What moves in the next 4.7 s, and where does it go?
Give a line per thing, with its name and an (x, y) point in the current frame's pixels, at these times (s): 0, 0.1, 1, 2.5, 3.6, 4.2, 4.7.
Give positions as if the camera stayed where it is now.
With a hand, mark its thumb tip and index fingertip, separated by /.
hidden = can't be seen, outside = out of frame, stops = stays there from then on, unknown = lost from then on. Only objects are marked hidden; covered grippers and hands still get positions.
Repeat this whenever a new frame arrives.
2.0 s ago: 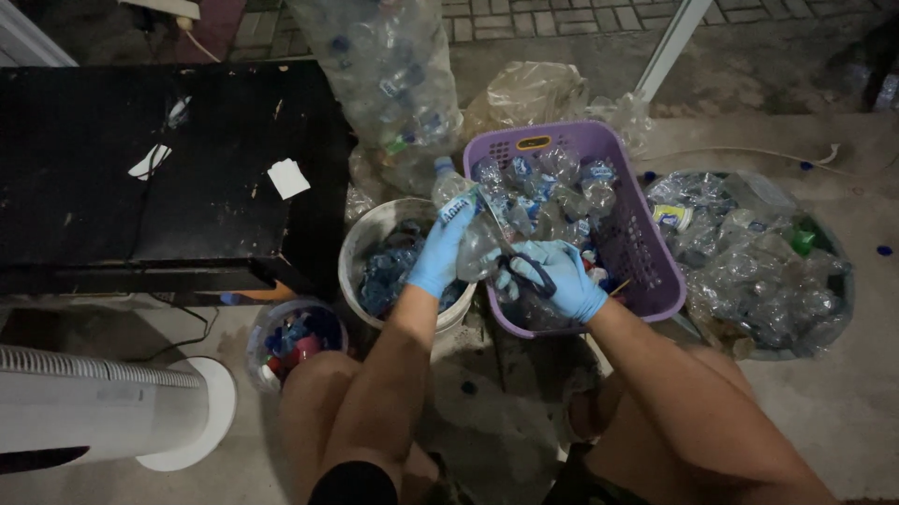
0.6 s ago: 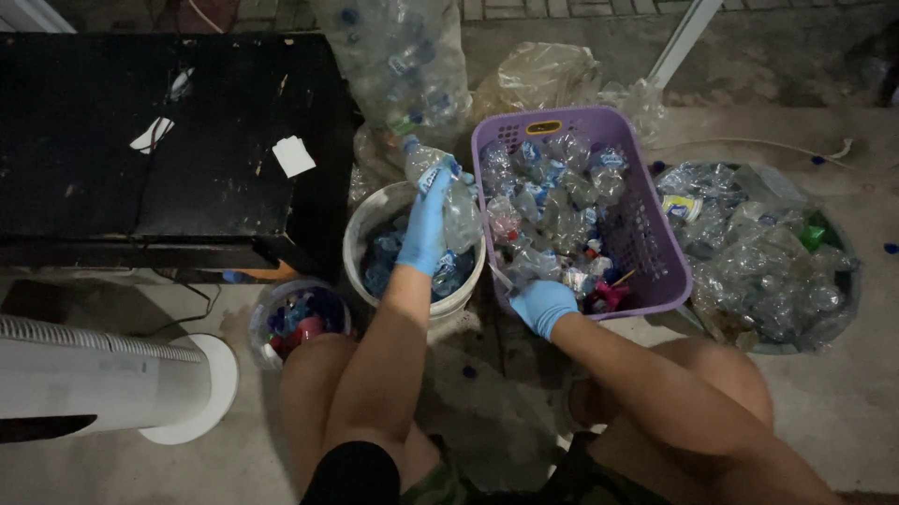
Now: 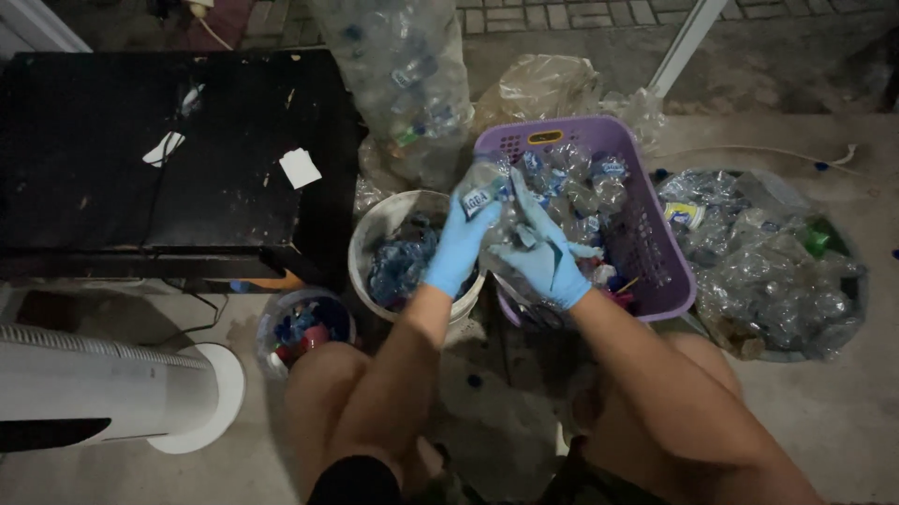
clear plastic water bottle: (493, 213) (501, 210) (498, 212) (504, 204) (521, 230) (502, 246) (497, 260)
blue Aqua bottle label: (480, 199) (488, 198) (477, 214) (409, 227) hidden hidden hidden
left hand: (506, 204)/(480, 185) (509, 207)/(457, 173) (498, 210)/(484, 189) (430, 213)/(403, 208) (535, 181)/(522, 170) (506, 212)/(487, 206) (484, 206)/(502, 186)
right hand: (488, 241)/(513, 170) (490, 235)/(514, 172) (488, 261)/(515, 211) (506, 230)/(506, 224) (521, 262)/(510, 260) (493, 273)/(502, 274) (500, 264)/(498, 276)

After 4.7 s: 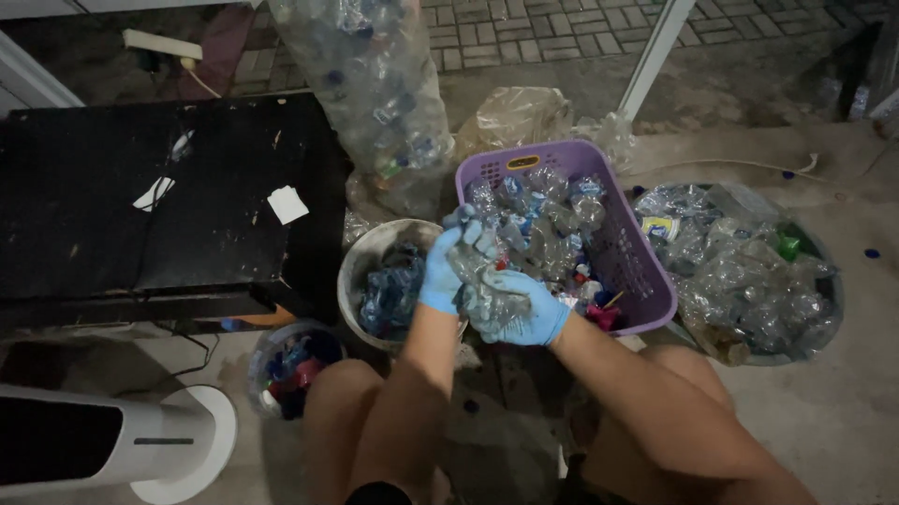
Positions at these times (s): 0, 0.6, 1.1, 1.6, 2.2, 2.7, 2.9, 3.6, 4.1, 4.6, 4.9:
clear plastic water bottle: (480, 278) (483, 276) (478, 284) (494, 264) (669, 199) (802, 248) (815, 263) hidden hidden hidden hidden
crumpled clear plastic bottle: hidden hidden hidden hidden hidden hidden hidden hidden (519, 296) (515, 282) (522, 222)
left hand: (465, 227)/(480, 207) (484, 253)/(478, 253) (479, 263)/(471, 266) (478, 223)/(467, 220) (475, 271)/(449, 265) (471, 273)/(451, 271) (471, 273)/(450, 271) (478, 269)/(467, 273) (475, 263)/(463, 261) (473, 263)/(460, 257) (468, 251)/(453, 242)
right hand: (483, 282)/(482, 293) (472, 298)/(480, 303) (480, 305)/(490, 308) (485, 285)/(492, 284) (647, 215)/(652, 208) (780, 236)/(798, 244) (792, 244)/(805, 258) (725, 215)/(750, 205) (525, 298)/(528, 287) (518, 303)/(519, 283) (524, 238)/(530, 213)

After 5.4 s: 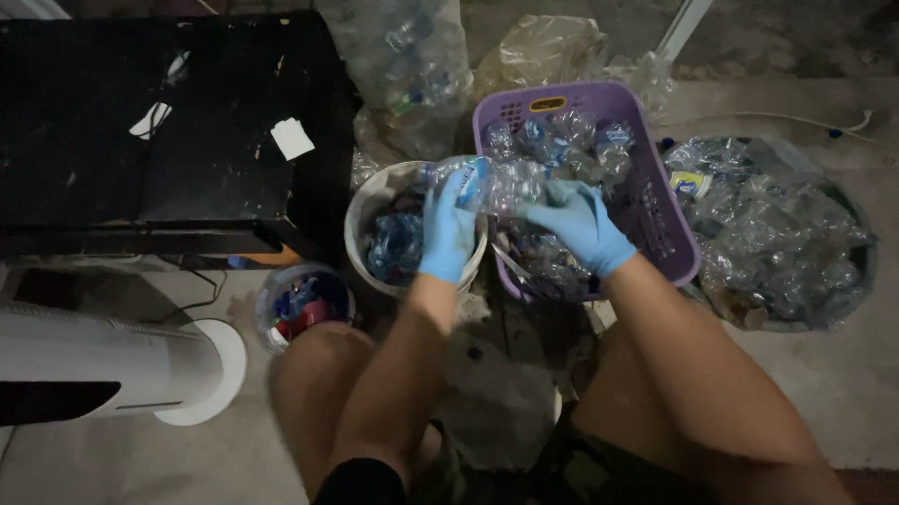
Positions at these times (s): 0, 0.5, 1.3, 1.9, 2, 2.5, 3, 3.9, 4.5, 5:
crumpled clear plastic bottle: (489, 185) (493, 209) (482, 208) (460, 197) (463, 200) (505, 212) (518, 214) (524, 209) (508, 209) (518, 196)
blue plastic bottle label: (471, 182) (488, 196) (480, 185) (457, 169) (461, 171) (508, 189) (483, 207) (412, 228) hidden hidden
left hand: (462, 176)/(454, 170) (512, 183)/(503, 172) (461, 157)/(479, 148) (432, 152)/(449, 152) (447, 155)/(458, 154) (514, 194)/(485, 168) (503, 210)/(500, 164) (416, 224)/(413, 231) (429, 255)/(422, 241) (442, 181)/(427, 158)
right hand: (500, 213)/(525, 190) (475, 269)/(484, 254) (472, 255)/(478, 249) (527, 282)/(534, 269) (519, 275)/(529, 264) (486, 260)/(511, 198) (533, 232)/(524, 221) (526, 229)/(524, 230) (511, 231)/(517, 231) (537, 212)/(519, 215)

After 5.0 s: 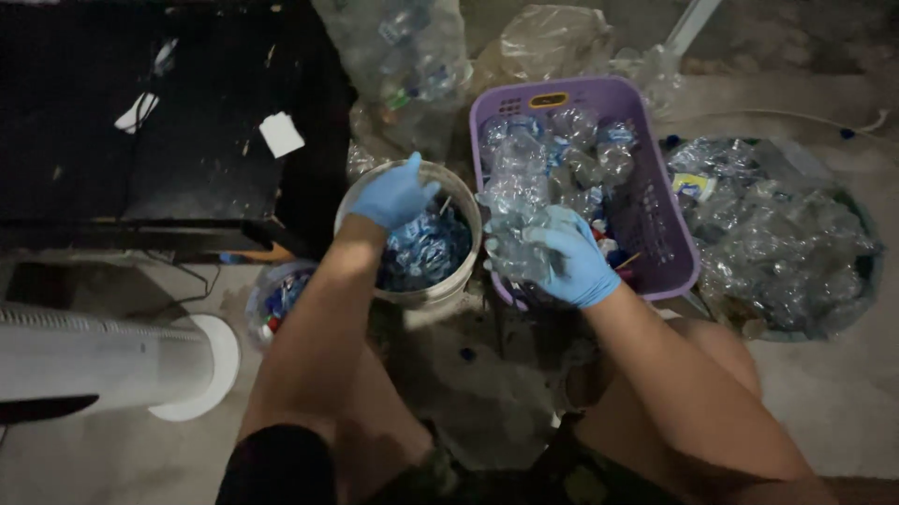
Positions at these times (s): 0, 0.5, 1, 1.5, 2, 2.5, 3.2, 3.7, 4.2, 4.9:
crumpled clear plastic bottle: (515, 203) (513, 224) (495, 221) (494, 232) (586, 165) (824, 180) (842, 215) hidden hidden hidden
left hand: (438, 183)/(424, 158) (501, 181)/(541, 150) (517, 197)/(500, 186) (501, 205)/(487, 199) (486, 175)/(467, 171) (491, 238)/(465, 225) (499, 231)/(466, 221) (502, 232)/(480, 228) (505, 233)/(474, 220) (502, 228)/(480, 226)
right hand: (535, 221)/(516, 222) (516, 240)/(493, 246) (469, 263)/(482, 245) (494, 256)/(499, 249) (565, 204)/(583, 183) (756, 187)/(774, 201) (831, 223)/(847, 217) (743, 173)/(769, 152) (550, 203)/(564, 176) (506, 198)/(510, 187)

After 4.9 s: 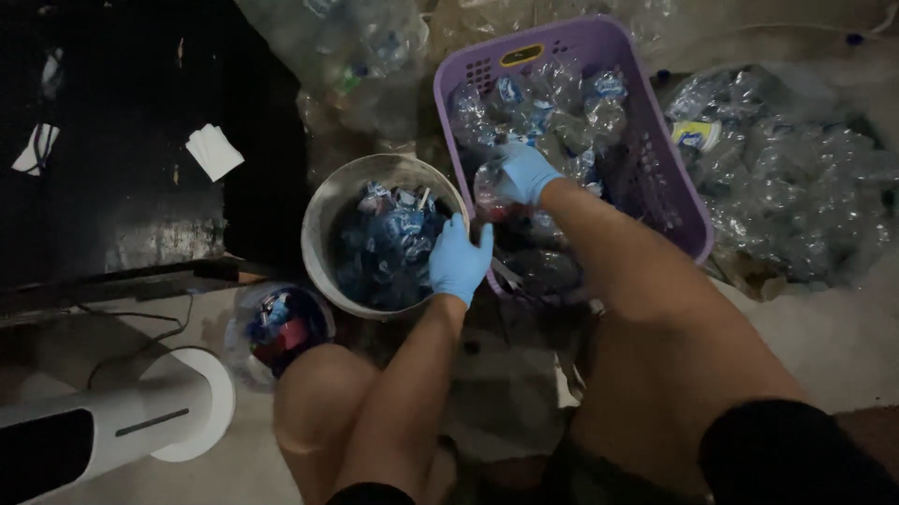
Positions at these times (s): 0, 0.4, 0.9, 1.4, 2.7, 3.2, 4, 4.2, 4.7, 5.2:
dark-handled scissors: (513, 282) (513, 282) hidden hidden (531, 232) (511, 298) (503, 294) stops
clear bottle with red label: (494, 192) (512, 170) (486, 234) (465, 243) (443, 213) (437, 201) stops
left hand: (491, 227)/(466, 226) (487, 197)/(458, 184) (460, 173)/(467, 168) (447, 180)/(430, 180) (438, 185)/(438, 172) (414, 173)/(417, 157) (415, 171)/(416, 159) (409, 169)/(410, 156) (429, 174)/(425, 157) (426, 169)/(416, 147)
right hand: (490, 185)/(492, 171) (547, 182)/(550, 147) (513, 296)/(533, 276) (486, 299)/(490, 296) (534, 255)/(541, 246) (512, 328)/(506, 319) (494, 330)/(504, 339) (494, 330)/(505, 343) (491, 329)/(494, 324) (509, 324)/(495, 306)

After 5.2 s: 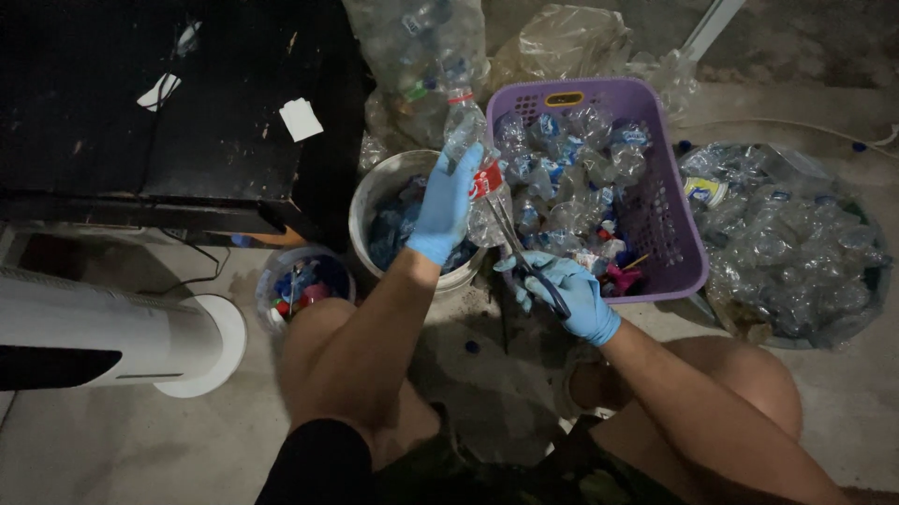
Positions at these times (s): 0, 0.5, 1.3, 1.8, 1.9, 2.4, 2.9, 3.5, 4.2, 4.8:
dark-handled scissors: (517, 252) (519, 248) (516, 248) (517, 248) (518, 250) (534, 265) (527, 277) (536, 281) stops
clear bottle with red label: (479, 177) (479, 177) (479, 172) (478, 175) (477, 175) (463, 174) (471, 178) (547, 197) (555, 195) (543, 201)
left hand: (478, 143)/(472, 129) (481, 140)/(476, 129) (486, 153)/(481, 132) (468, 145)/(467, 126) (469, 148)/(465, 131) (442, 176)/(452, 133) (447, 175)/(462, 141) (550, 212)/(512, 160) (543, 208)/(540, 205) (516, 193)/(512, 195)
right hand: (519, 278)/(510, 265) (508, 271)/(507, 264) (513, 272)/(509, 266) (515, 271)/(515, 273) (508, 271)/(513, 276) (550, 285)/(548, 278) (541, 281)/(551, 284) (547, 231)/(572, 182) (547, 226)/(573, 191) (533, 257)/(563, 198)

